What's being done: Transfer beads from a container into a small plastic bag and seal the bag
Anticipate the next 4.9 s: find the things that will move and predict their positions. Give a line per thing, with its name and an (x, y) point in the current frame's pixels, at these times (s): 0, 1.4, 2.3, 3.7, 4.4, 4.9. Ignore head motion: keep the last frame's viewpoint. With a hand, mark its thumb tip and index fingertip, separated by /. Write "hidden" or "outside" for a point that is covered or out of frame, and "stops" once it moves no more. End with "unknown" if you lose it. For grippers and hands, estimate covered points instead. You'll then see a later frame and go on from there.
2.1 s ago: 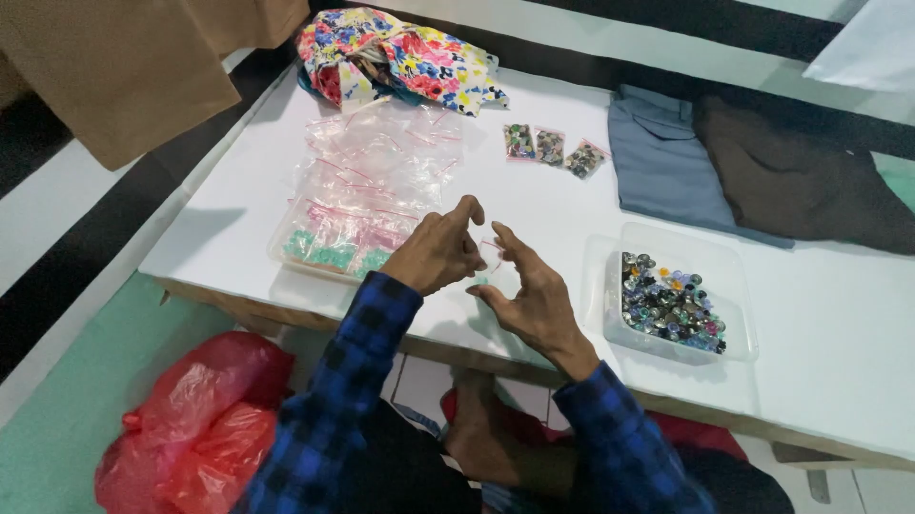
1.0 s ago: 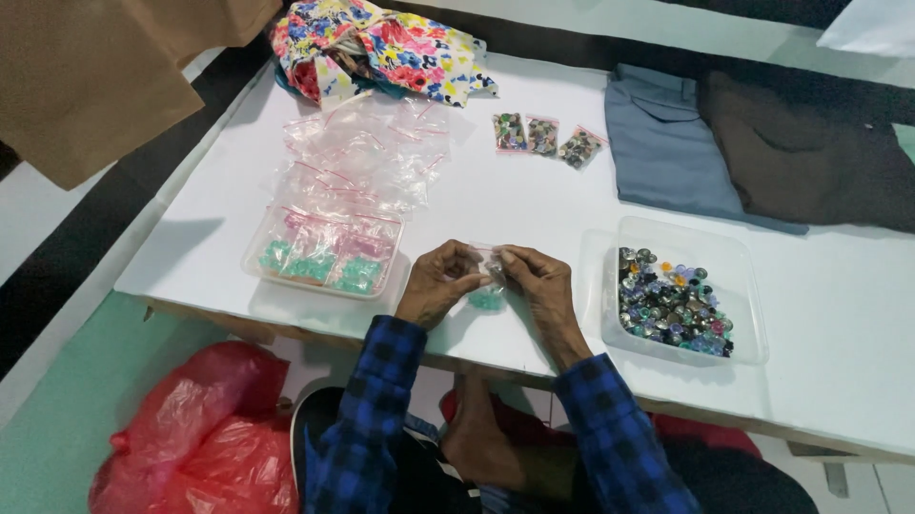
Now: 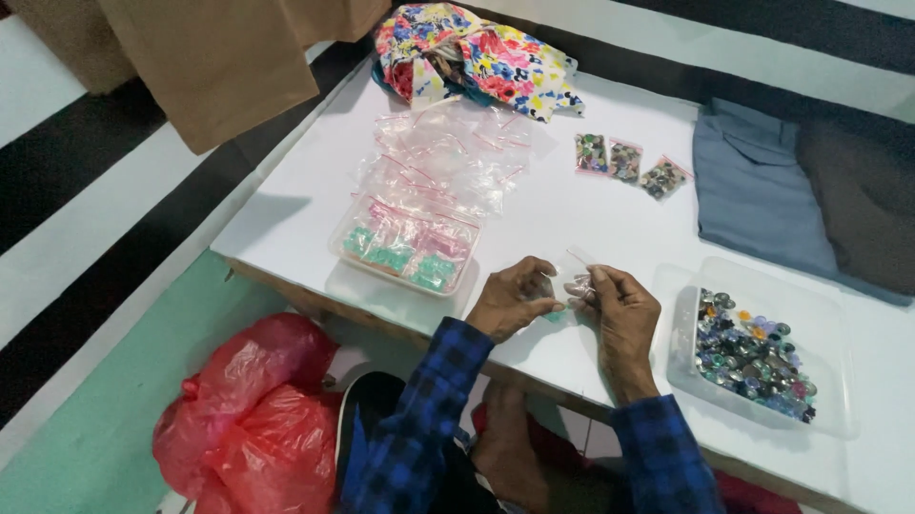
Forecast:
small zip bag of green beads: (563, 290) (351, 241) (376, 252) hidden hidden hidden
left hand: (557, 307)/(553, 274) (350, 248)/(341, 229) (385, 273)/(367, 241) (709, 329)/(716, 337) (721, 331)/(728, 332) (763, 317)/(763, 316)
right hand: (595, 269)/(591, 265) (357, 234)/(358, 221) (370, 235)/(372, 215) (804, 346)/(777, 338) (779, 337)/(759, 324) (777, 347)/(773, 330)

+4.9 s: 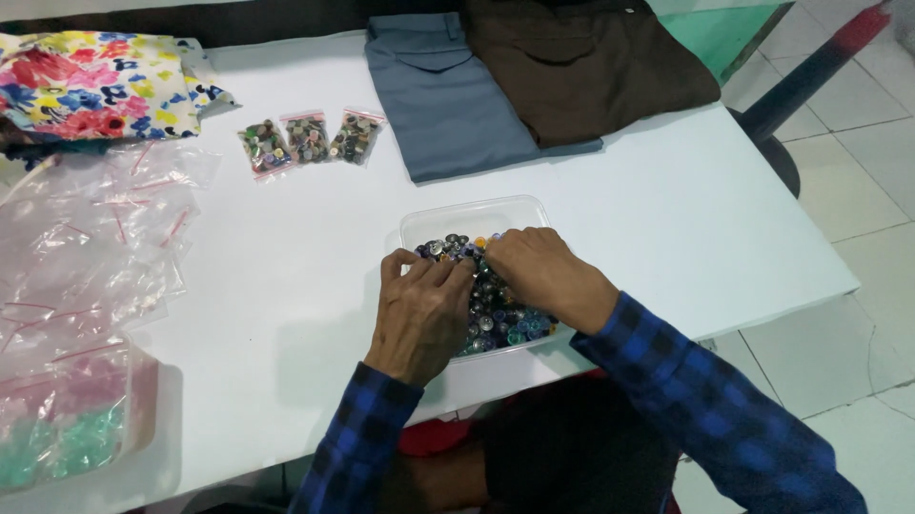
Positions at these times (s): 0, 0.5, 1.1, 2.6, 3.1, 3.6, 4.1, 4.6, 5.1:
bunch of loose green beads: hidden hidden hidden (483, 256) (479, 252) (313, 327) (311, 353) (313, 356) (322, 357)
left hand: (467, 277)/(474, 269) (458, 280)/(472, 271) (466, 288)/(477, 279) (473, 271)/(477, 257) (479, 260)/(482, 249) (316, 329)/(310, 315) (315, 360)/(311, 344) (315, 366)/(309, 341) (398, 313)/(400, 299)
right hand: (511, 279)/(502, 263) (518, 254)/(510, 252) (509, 273)/(501, 272) (489, 246)/(479, 265) (485, 262)/(475, 246) (339, 345)/(326, 331) (315, 362)/(312, 341) (317, 365)/(309, 337) (459, 265)/(449, 253)

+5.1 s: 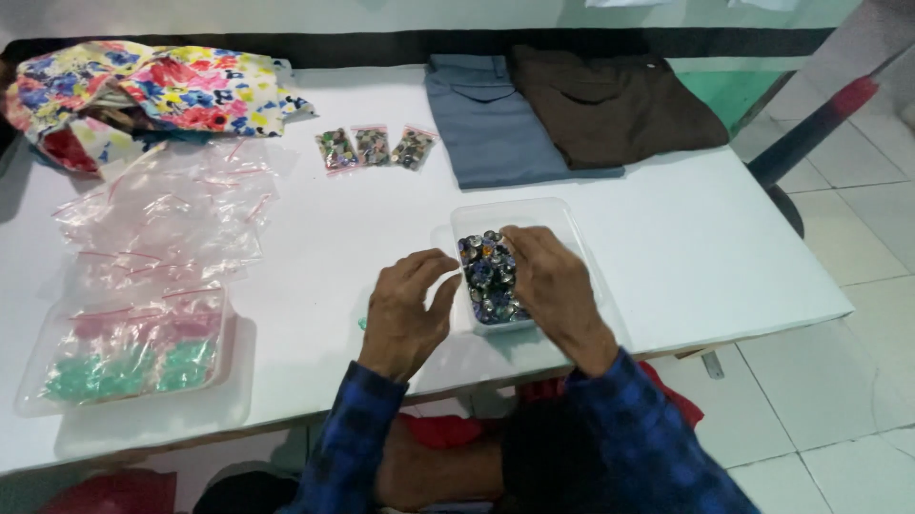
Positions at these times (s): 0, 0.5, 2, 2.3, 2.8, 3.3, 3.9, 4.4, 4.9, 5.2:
left hand: (456, 278)/(459, 266) (510, 252)/(518, 241) (527, 256)/(528, 244) (523, 244)/(523, 242) (503, 269)/(515, 258) (514, 251)/(517, 244) (526, 242)/(528, 228) (526, 240)/(531, 202) (534, 233)/(536, 224) (433, 266)/(425, 259)
right hand: (511, 243)/(502, 233) (537, 234)/(529, 237) (536, 241)/(535, 264) (547, 244)/(541, 247) (561, 221)/(556, 228) (550, 236)/(548, 239) (538, 239)/(526, 219) (546, 242)/(533, 221) (551, 238)/(542, 220) (486, 291)/(477, 274)

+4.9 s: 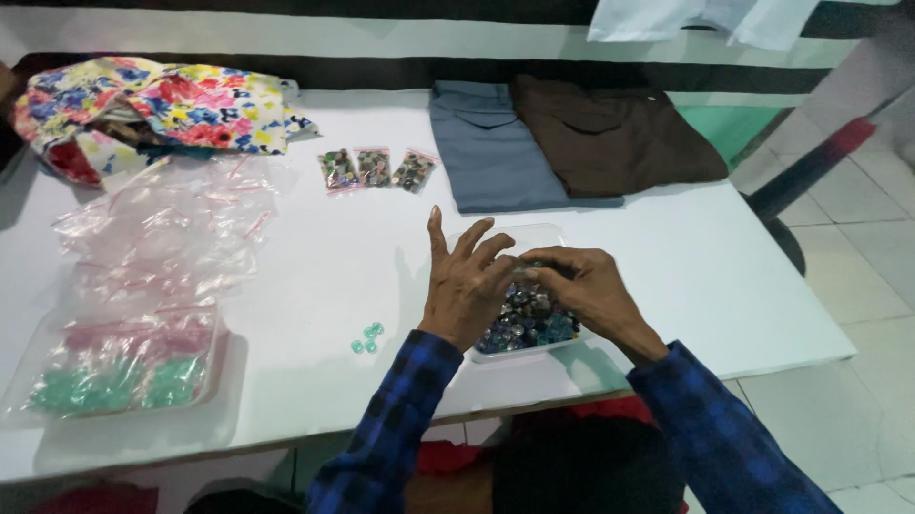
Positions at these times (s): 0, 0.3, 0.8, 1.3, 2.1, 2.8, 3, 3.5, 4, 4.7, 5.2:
left hand: (513, 270)/(515, 262) (408, 301)/(400, 294) (363, 358)/(356, 346) (363, 353)/(348, 325) (362, 349)/(356, 326) (362, 351)/(357, 327) (361, 351)/(359, 327) (366, 356)/(359, 325) (366, 359)/(365, 336) stops
right hand: (527, 277)/(519, 259) (458, 331)/(448, 315) (375, 356)/(374, 337) (376, 351)/(374, 316) (378, 349)/(372, 325) (378, 351)/(373, 327) (376, 354)/(371, 326) (377, 357)/(372, 323) (375, 358)/(368, 329) stops

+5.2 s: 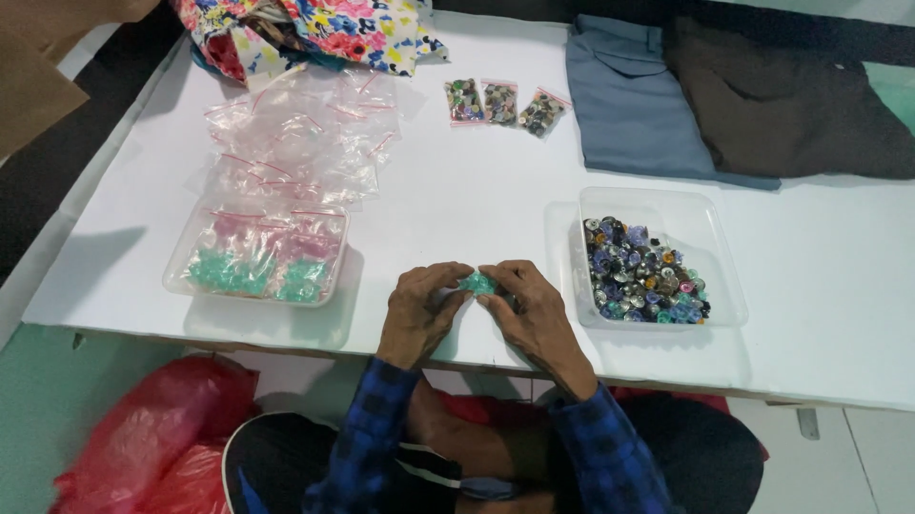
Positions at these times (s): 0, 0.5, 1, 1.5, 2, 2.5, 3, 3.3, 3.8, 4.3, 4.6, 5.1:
bunch of loose green beads: (478, 284) (495, 305) stops
left hand: (466, 293)/(472, 273) (477, 293)/(478, 264) (592, 284)/(605, 261) (632, 292)/(631, 275) (607, 279)/(632, 263) (618, 288)/(642, 270) (642, 283)/(652, 275) (638, 283)/(656, 277) (640, 280)/(656, 264) (645, 279)/(653, 260) (665, 291)/(660, 276) (655, 296)/(661, 285)
right hand: (483, 294)/(480, 270) (487, 299)/(491, 263) (612, 289)/(599, 271) (690, 257)/(669, 241) (669, 268)/(645, 261) (689, 267)/(672, 250) (676, 283)/(672, 277) (707, 299)/(698, 290) (687, 269)/(674, 257) (676, 273)/(667, 267) (671, 283)/(665, 301) (695, 297)/(688, 298)

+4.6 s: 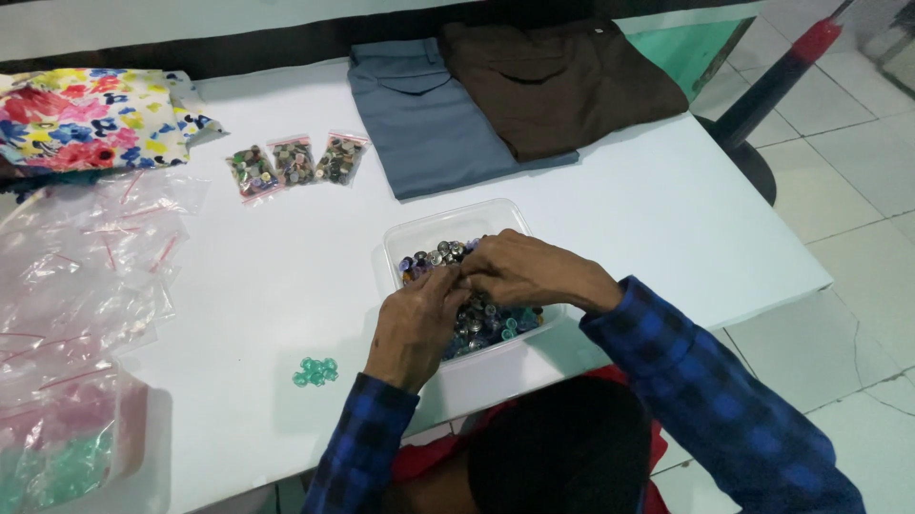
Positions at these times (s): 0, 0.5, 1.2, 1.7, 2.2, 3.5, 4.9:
left hand: (468, 291)/(464, 277) (467, 297)/(472, 284) (465, 304)/(472, 286) (471, 300)/(473, 280) (476, 291)/(479, 278) (328, 394)/(304, 361) (240, 369)/(225, 346)
right hand: (468, 283)/(475, 300) (511, 280)/(508, 282) (512, 269)/(504, 275) (480, 281)/(472, 279) (475, 287)/(463, 283) (339, 390)/(343, 348) (183, 310)/(184, 302)

